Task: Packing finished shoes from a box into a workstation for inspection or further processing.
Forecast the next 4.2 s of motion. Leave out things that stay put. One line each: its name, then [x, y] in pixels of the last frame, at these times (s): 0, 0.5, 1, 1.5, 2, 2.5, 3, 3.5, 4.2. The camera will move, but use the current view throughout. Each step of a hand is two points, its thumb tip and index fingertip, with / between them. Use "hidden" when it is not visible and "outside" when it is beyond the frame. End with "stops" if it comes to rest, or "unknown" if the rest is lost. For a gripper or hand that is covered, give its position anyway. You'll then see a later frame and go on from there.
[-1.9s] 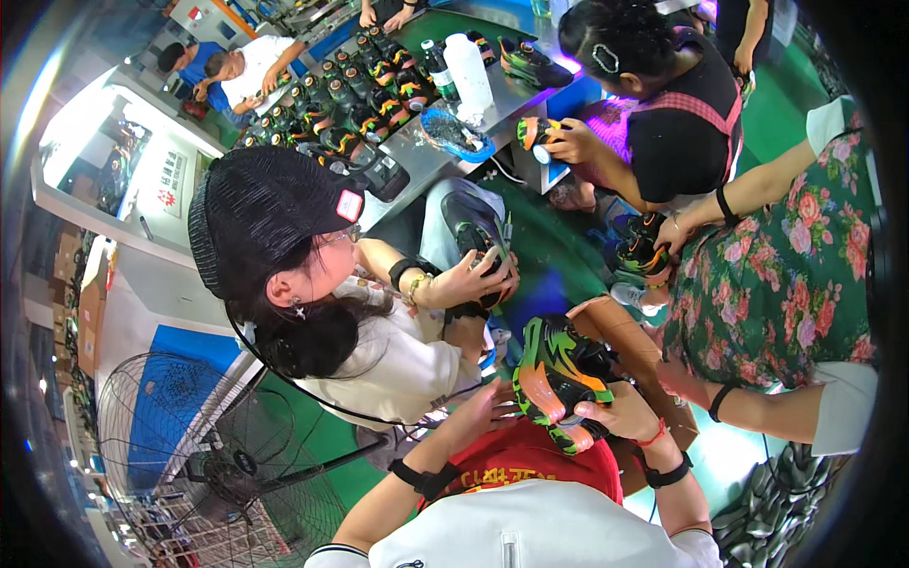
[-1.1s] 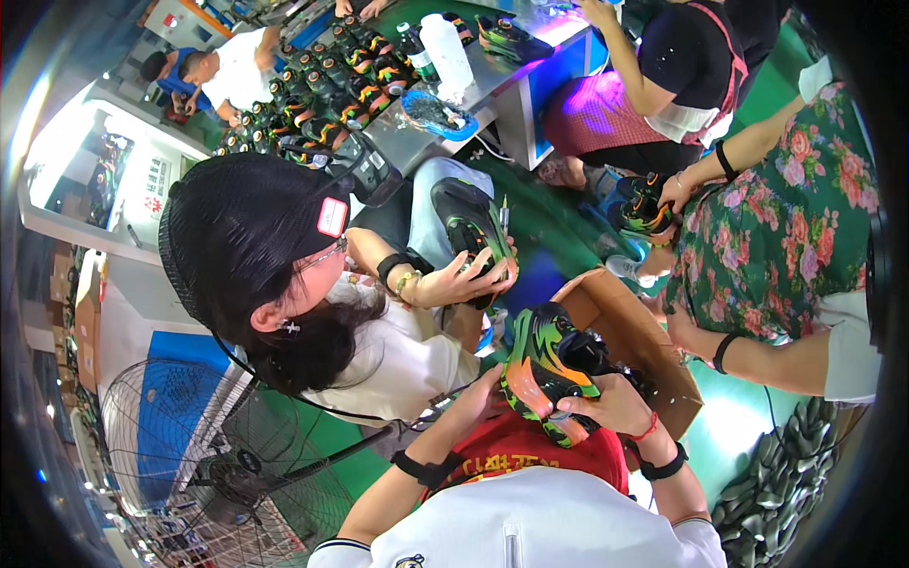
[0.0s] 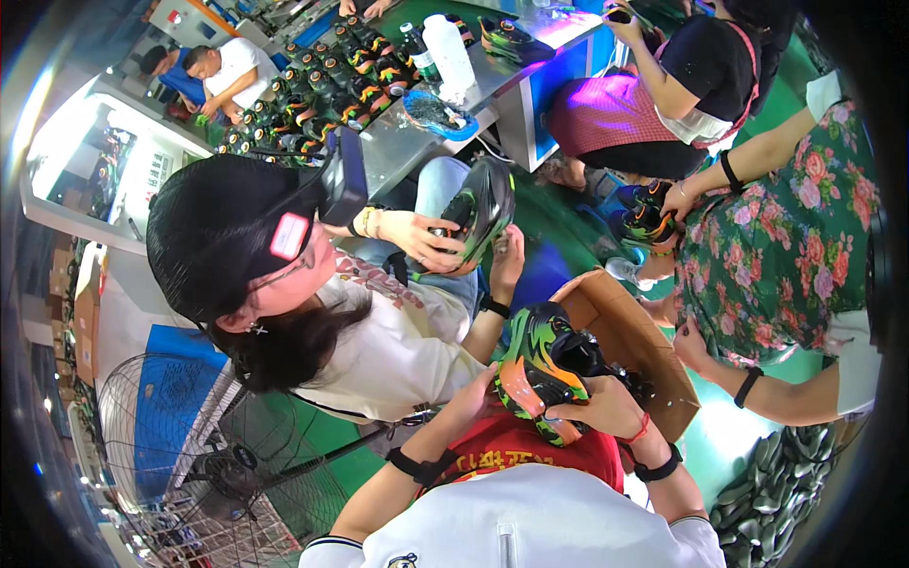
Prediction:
black, green and orange sneaker: [545, 369] [546, 370] [546, 367] [547, 370] [561, 355] [561, 302] [536, 312] [541, 321] [538, 338]
right hand: [555, 415]/[561, 394] [555, 417]/[561, 395] [556, 413]/[562, 393] [564, 414]/[563, 394] [575, 396]/[575, 381] [587, 326]/[588, 318] [570, 341]/[570, 329] [564, 355]/[563, 339] [549, 375]/[551, 362]

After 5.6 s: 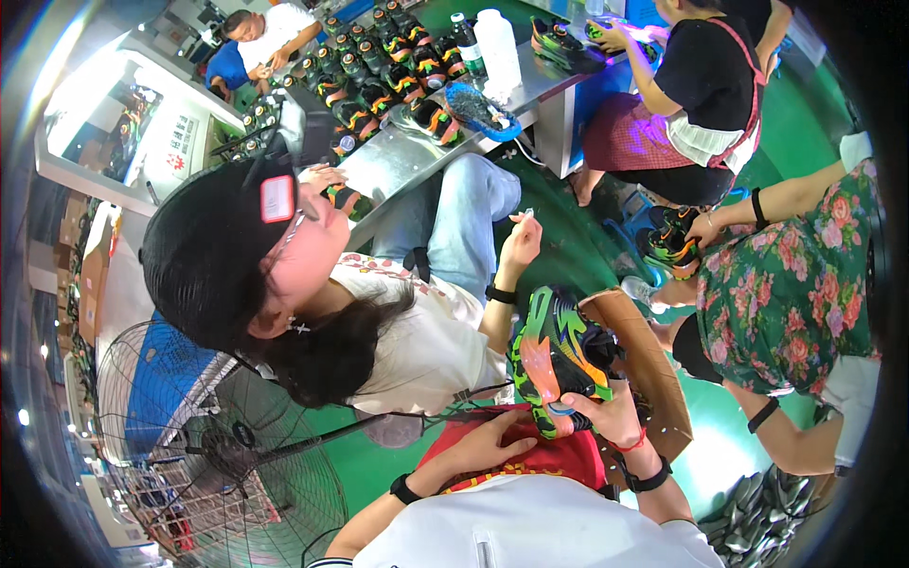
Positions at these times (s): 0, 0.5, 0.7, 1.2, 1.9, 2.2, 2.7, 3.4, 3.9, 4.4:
black, green and orange sneaker: [560, 359] [562, 360] [564, 362] [560, 361] [562, 362] [561, 362] [557, 363] [569, 364] [569, 363] [579, 362]
left hand: [534, 444]/[530, 417] [531, 436]/[529, 413] [534, 435]/[531, 412] [536, 433]/[533, 412] [527, 413]/[527, 407] [509, 402]/[518, 404] [511, 397]/[513, 402] [520, 393]/[522, 393] [521, 392]/[522, 391] [529, 391]/[532, 395]
right hand: [566, 398]/[570, 382] [567, 399]/[572, 386] [568, 400]/[573, 387] [566, 400]/[569, 381] [566, 402]/[570, 386] [564, 402]/[569, 384] [563, 400]/[568, 384] [569, 397]/[576, 385] [570, 397]/[576, 382] [586, 395]/[589, 386]

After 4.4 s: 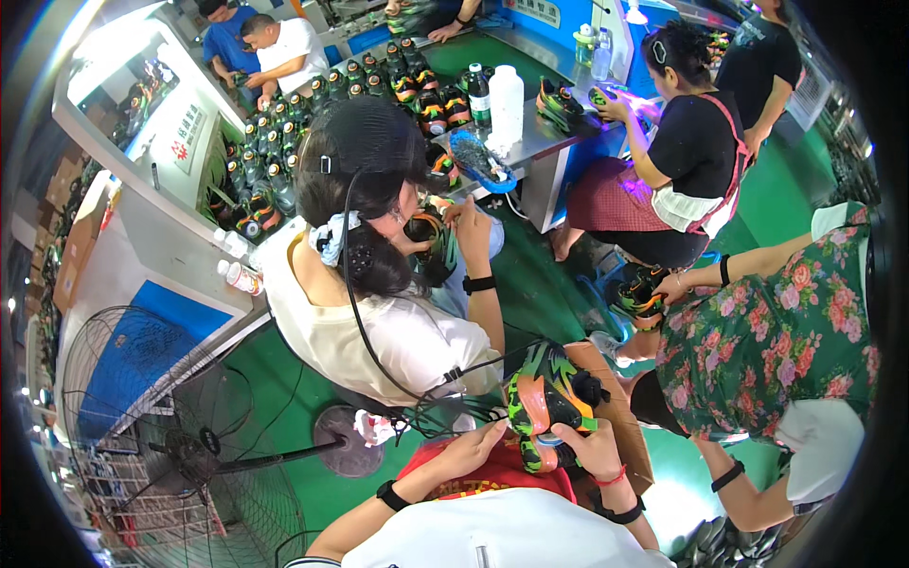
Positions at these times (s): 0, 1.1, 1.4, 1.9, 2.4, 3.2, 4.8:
black, green and orange sneaker: [551, 402] [597, 446] [592, 424] [578, 393] [565, 390] [559, 394] [569, 369]
left hand: [503, 424]/[503, 429] [505, 431]/[509, 438] [508, 442]/[508, 438] [515, 446]/[515, 436] [515, 450]/[515, 437] [514, 451]/[513, 436] [516, 425]/[519, 413]
right hand: [556, 430]/[559, 423] [644, 455]/[630, 417] [631, 451]/[618, 413] [585, 403]/[589, 396] [571, 412]/[574, 411] [567, 418]/[568, 420] [578, 397]/[584, 381]

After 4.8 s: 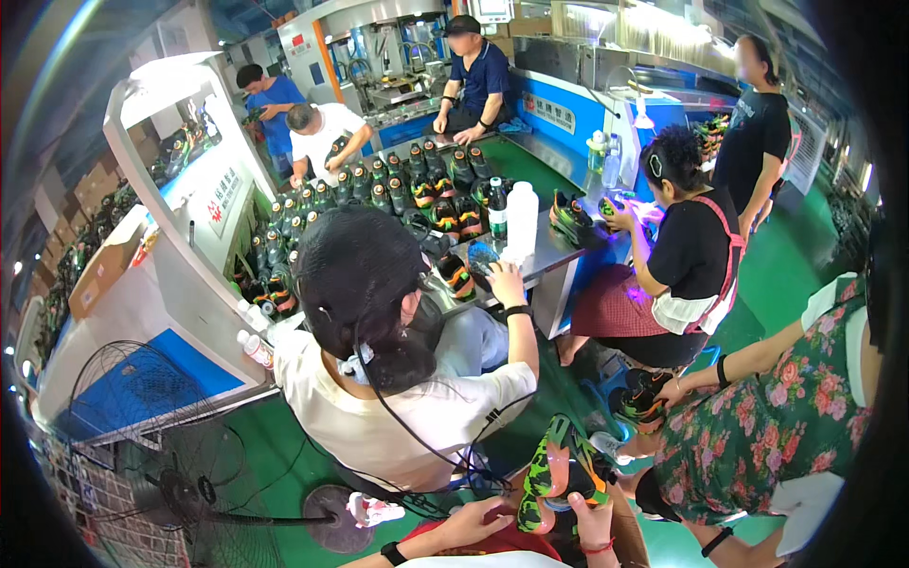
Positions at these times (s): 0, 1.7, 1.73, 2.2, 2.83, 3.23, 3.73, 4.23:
black, green and orange sneaker: [562, 471] [553, 491] [554, 491] [550, 495] [545, 494] [545, 493] [544, 501] [539, 501]
right hand: [569, 496]/[576, 482] [559, 507]/[558, 509] [560, 506]/[558, 508] [558, 508]/[556, 507] [553, 508]/[549, 506] [551, 510]/[550, 504] [540, 521]/[544, 510] [534, 525]/[539, 515]

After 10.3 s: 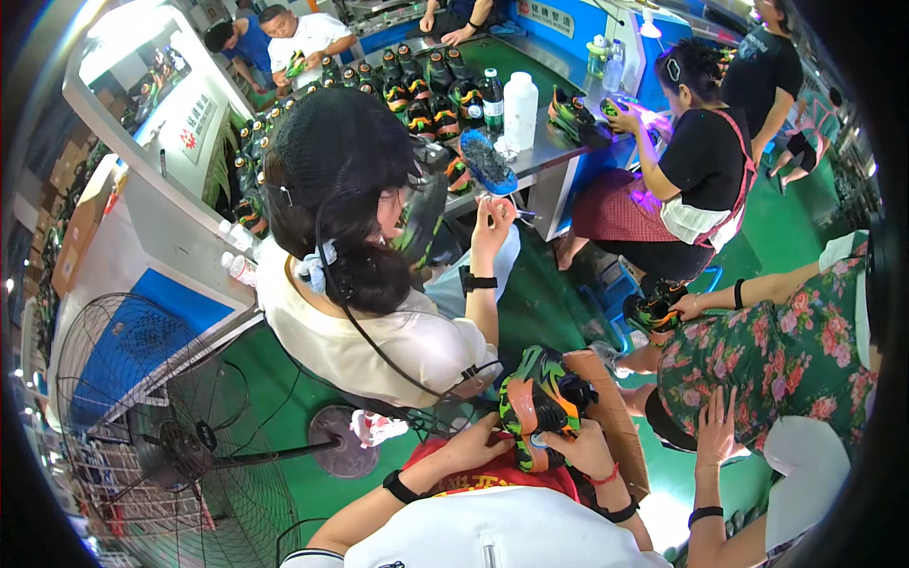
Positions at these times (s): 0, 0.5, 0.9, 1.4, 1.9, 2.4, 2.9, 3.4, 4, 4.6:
black, green and orange sneaker: [541, 405] [537, 407] [531, 408] [529, 404] [530, 405] [535, 400] [537, 398] [531, 402] [548, 399] [579, 385]
right hand: [544, 439]/[550, 431] [540, 442]/[545, 432] [534, 444]/[540, 431] [532, 441]/[538, 426] [559, 414]/[563, 400] [566, 422]/[569, 409] [539, 431]/[546, 418] [536, 434]/[540, 419] [551, 429]/[555, 419] [579, 407]/[586, 385]

